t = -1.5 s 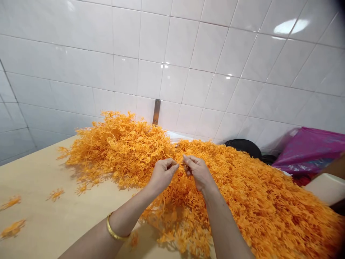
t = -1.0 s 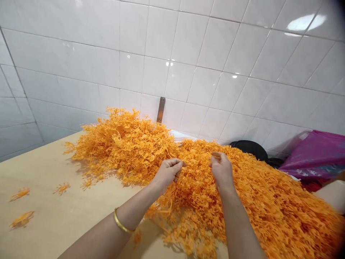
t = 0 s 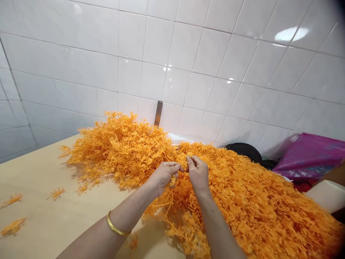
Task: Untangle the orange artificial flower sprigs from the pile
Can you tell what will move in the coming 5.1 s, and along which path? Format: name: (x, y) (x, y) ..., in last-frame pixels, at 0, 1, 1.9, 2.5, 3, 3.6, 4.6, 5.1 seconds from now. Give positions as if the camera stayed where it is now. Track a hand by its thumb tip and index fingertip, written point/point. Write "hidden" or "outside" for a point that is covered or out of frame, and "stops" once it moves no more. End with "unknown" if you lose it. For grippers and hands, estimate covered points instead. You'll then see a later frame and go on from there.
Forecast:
orange artificial flower sprig: (170, 198) (171, 200) (167, 201) (169, 199) (168, 201) (163, 193) (172, 199) (176, 202)
left hand: (183, 164)/(183, 171) (183, 166)/(184, 173) (177, 163)/(177, 167) (176, 159)/(177, 165) (176, 161)/(170, 167) (171, 155)/(167, 160) unknown
right hand: (188, 156)/(189, 166) (204, 158)/(205, 155) unknown

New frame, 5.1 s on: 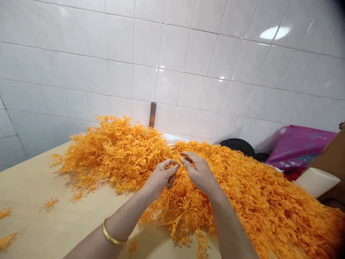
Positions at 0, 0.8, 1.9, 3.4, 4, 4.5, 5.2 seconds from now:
orange artificial flower sprig: (172, 201) (160, 199) (172, 187) (177, 200) (180, 191) (187, 186) (177, 185)
left hand: (181, 164)/(177, 168) (168, 156)/(167, 157) (173, 161)/(172, 160) (169, 158)/(165, 159) (168, 155)/(170, 152) (171, 153)/(176, 166) (174, 160)/(173, 159)
right hand: (184, 158)/(180, 158) (175, 170)/(172, 169) (173, 165)/(172, 152) (199, 153)/(198, 148) (176, 162)/(179, 168) (187, 159)/(187, 156) (188, 163)/(184, 161)

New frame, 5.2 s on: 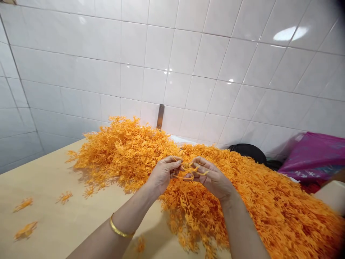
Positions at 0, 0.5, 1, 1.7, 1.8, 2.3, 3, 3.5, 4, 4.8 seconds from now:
orange artificial flower sprig: (186, 189) (186, 190) (192, 190) (185, 195) (181, 189) (176, 193) (172, 202) (174, 201) (175, 206) (175, 202)
left hand: (182, 163)/(181, 162) (178, 161)/(179, 160) (176, 158)/(176, 161) (183, 166)/(184, 168) (176, 163)/(178, 165) (175, 160)/(174, 165) (179, 162)/(179, 167) (180, 162)/(180, 171) (181, 166)/(186, 171) (187, 169)/(183, 180)
right hand: (197, 167)/(193, 164) (186, 165)/(184, 171) unknown

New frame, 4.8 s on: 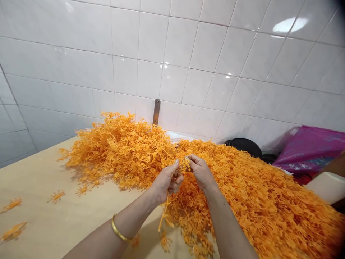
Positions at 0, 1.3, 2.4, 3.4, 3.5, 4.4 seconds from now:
orange artificial flower sprig: (170, 198) (179, 208) (183, 209) (190, 210) (189, 204) (171, 171)
left hand: (182, 164)/(179, 176) (185, 167)/(185, 177) (183, 163)/(184, 174) (189, 172)/(187, 181) (186, 169)/(185, 175) (160, 138)/(161, 150)
right hand: (185, 157)/(187, 163) (213, 151)/(213, 157) unknown

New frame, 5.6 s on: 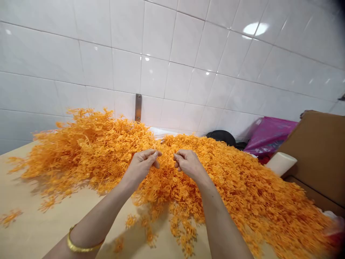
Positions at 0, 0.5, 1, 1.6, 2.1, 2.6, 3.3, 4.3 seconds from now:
orange artificial flower sprig: (163, 176) (152, 192) (136, 197) (135, 199) (129, 185) (113, 194) (127, 235) (132, 255)
left hand: (160, 154)/(164, 155) (154, 180)/(152, 180) (128, 169)/(134, 170) (121, 166)/(125, 168) (113, 157)/(115, 157) (99, 143)/(103, 147) (142, 183)/(147, 183) (141, 189)/(142, 198)
right hand: (173, 155)/(176, 163) (165, 158)/(168, 169) (150, 194)/(154, 196) (162, 185)/(159, 187) outside (161, 178)/(157, 169) (160, 179)/(155, 174) (173, 168)/(176, 182)

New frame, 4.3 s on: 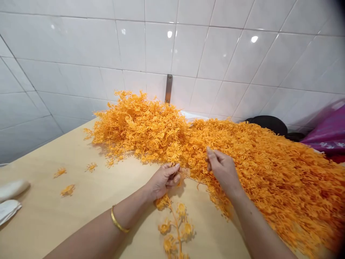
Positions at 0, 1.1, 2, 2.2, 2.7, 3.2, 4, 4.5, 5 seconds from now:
orange artificial flower sprig: (174, 212) (168, 207) (167, 207) (168, 211) (172, 211) (170, 212) (168, 215) (169, 207) (168, 212)
left hand: (177, 164)/(178, 172) (171, 162)/(172, 175) (179, 167)/(180, 176) (182, 174)/(175, 184) (189, 173)/(182, 183) (188, 171)/(178, 180) (184, 175)/(180, 185) (181, 171)/(183, 175) (182, 172)/(178, 178)
right hand: (210, 150)/(212, 163) (177, 169)/(178, 177) (204, 156)/(199, 149) (178, 173)/(178, 163) (187, 164)/(186, 171) (187, 163)/(186, 171) (216, 161)/(213, 160) (187, 170)/(187, 175) (226, 154)/(224, 153)

